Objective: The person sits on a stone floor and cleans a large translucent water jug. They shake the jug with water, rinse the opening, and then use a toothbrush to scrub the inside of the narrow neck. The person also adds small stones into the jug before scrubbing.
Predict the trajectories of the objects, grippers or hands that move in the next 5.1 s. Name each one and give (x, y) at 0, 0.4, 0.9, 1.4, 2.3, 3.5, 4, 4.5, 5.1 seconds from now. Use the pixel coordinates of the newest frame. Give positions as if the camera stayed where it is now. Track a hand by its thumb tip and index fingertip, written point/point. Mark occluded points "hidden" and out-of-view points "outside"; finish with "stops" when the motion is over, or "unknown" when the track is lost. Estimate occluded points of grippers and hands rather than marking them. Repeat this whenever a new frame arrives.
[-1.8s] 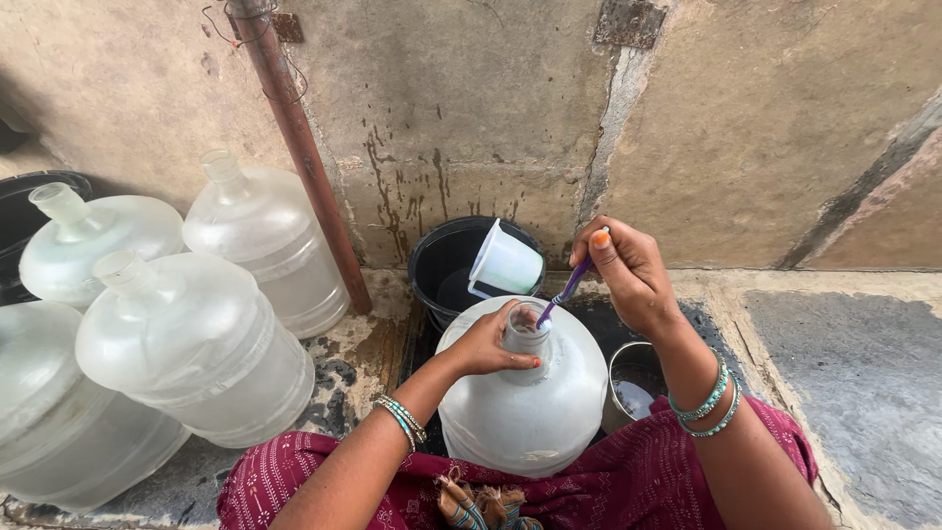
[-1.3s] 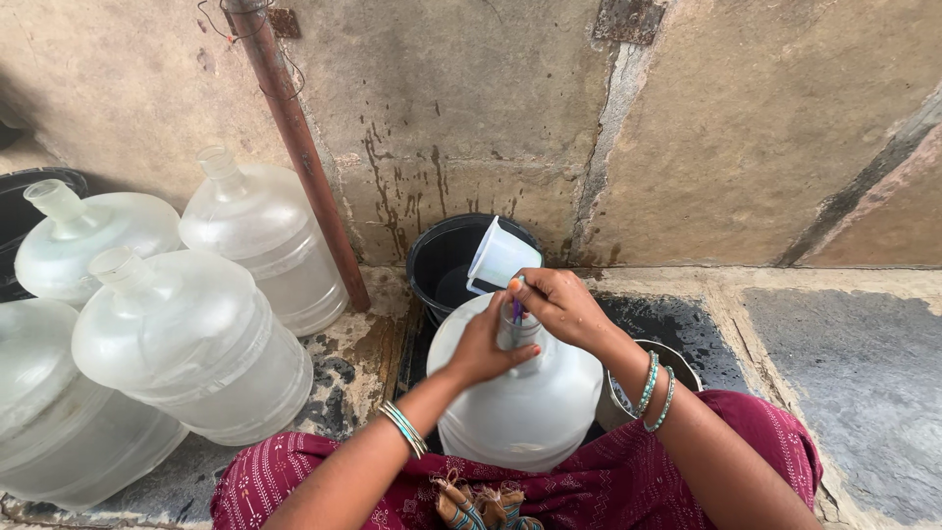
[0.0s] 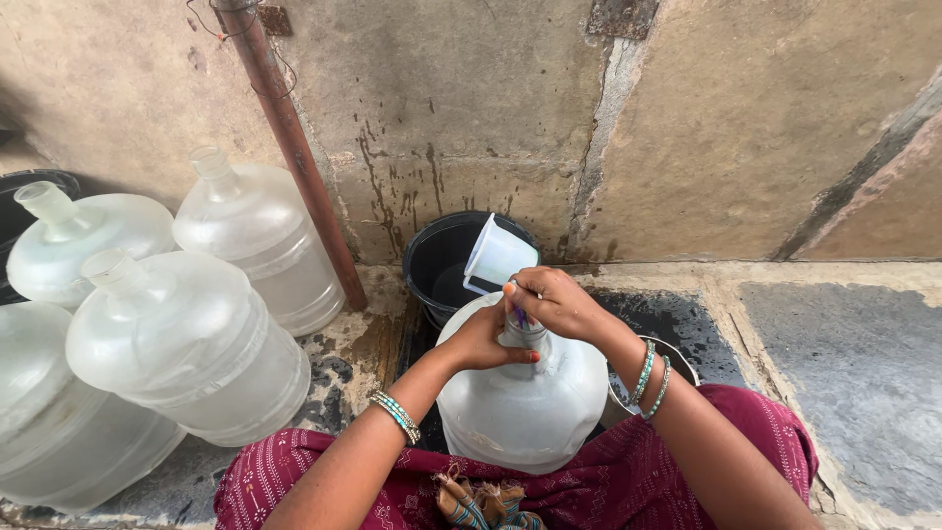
purple toothbrush: (521, 314) (552, 293) (569, 285) (556, 291) (523, 312) (538, 285) (538, 289) (517, 300) (513, 299)
left hand: (539, 364)/(533, 302) (539, 364)/(534, 300) (539, 366)/(535, 302) (540, 366)/(536, 304) (534, 348)/(523, 299) (500, 355)/(520, 307) stops
right hand: (511, 278)/(517, 303) (559, 250)/(555, 272) (592, 236)/(581, 261) (569, 247)/(564, 273) (513, 288)/(520, 304) (556, 243)/(548, 267) (555, 249)/(546, 271) (516, 259)/(515, 284) (509, 257)/(510, 282)

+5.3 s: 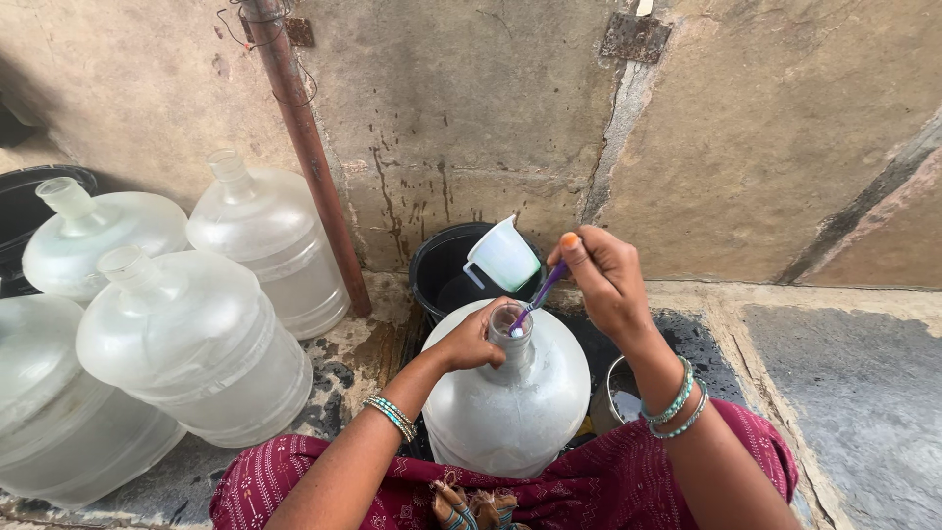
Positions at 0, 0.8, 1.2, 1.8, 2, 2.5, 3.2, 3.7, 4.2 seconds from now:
purple toothbrush: (542, 291) (526, 303) (545, 291) (545, 295) (522, 314) (526, 307) (502, 325) (510, 315) (518, 306)
right hand: (561, 245)/(552, 269) (527, 268)/(526, 291) (567, 240)/(556, 268) (567, 248)/(558, 275) (517, 275)/(522, 297) (522, 269)/(526, 293) (484, 287)/(502, 307) (487, 324)/(499, 324) (522, 271)/(518, 296)

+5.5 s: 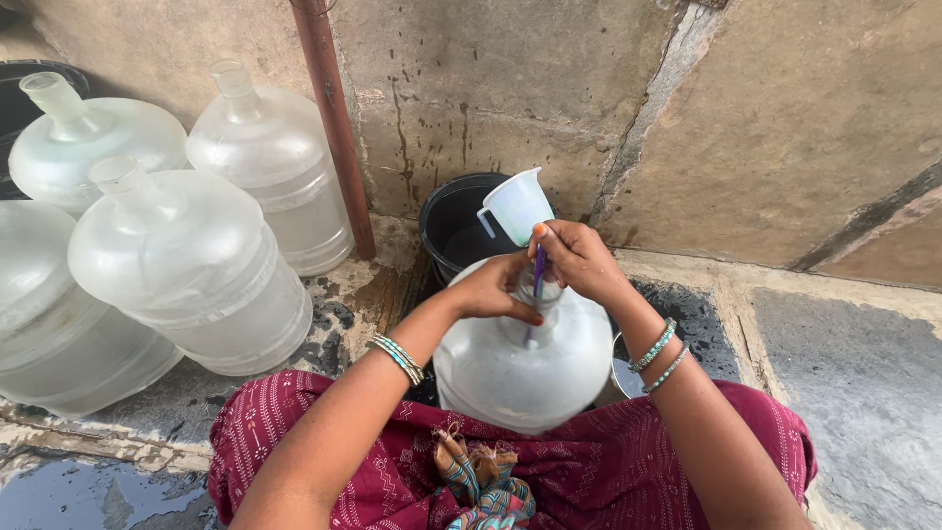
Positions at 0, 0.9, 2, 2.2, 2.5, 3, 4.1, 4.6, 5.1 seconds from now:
purple toothbrush: (539, 280) (549, 279) (584, 261) (556, 282) (599, 263) (583, 263) (549, 288) (563, 276) (546, 291)
left hand: (538, 322)/(551, 268) (550, 325)/(555, 281) stops
right hand: (538, 228)/(536, 257) (536, 238)/(545, 264) (604, 211)/(592, 237) (554, 238)/(555, 256) (624, 223)/(616, 242) (598, 225)/(602, 248) (547, 264)/(557, 266) (569, 245)/(564, 256) (542, 257)/(549, 269)

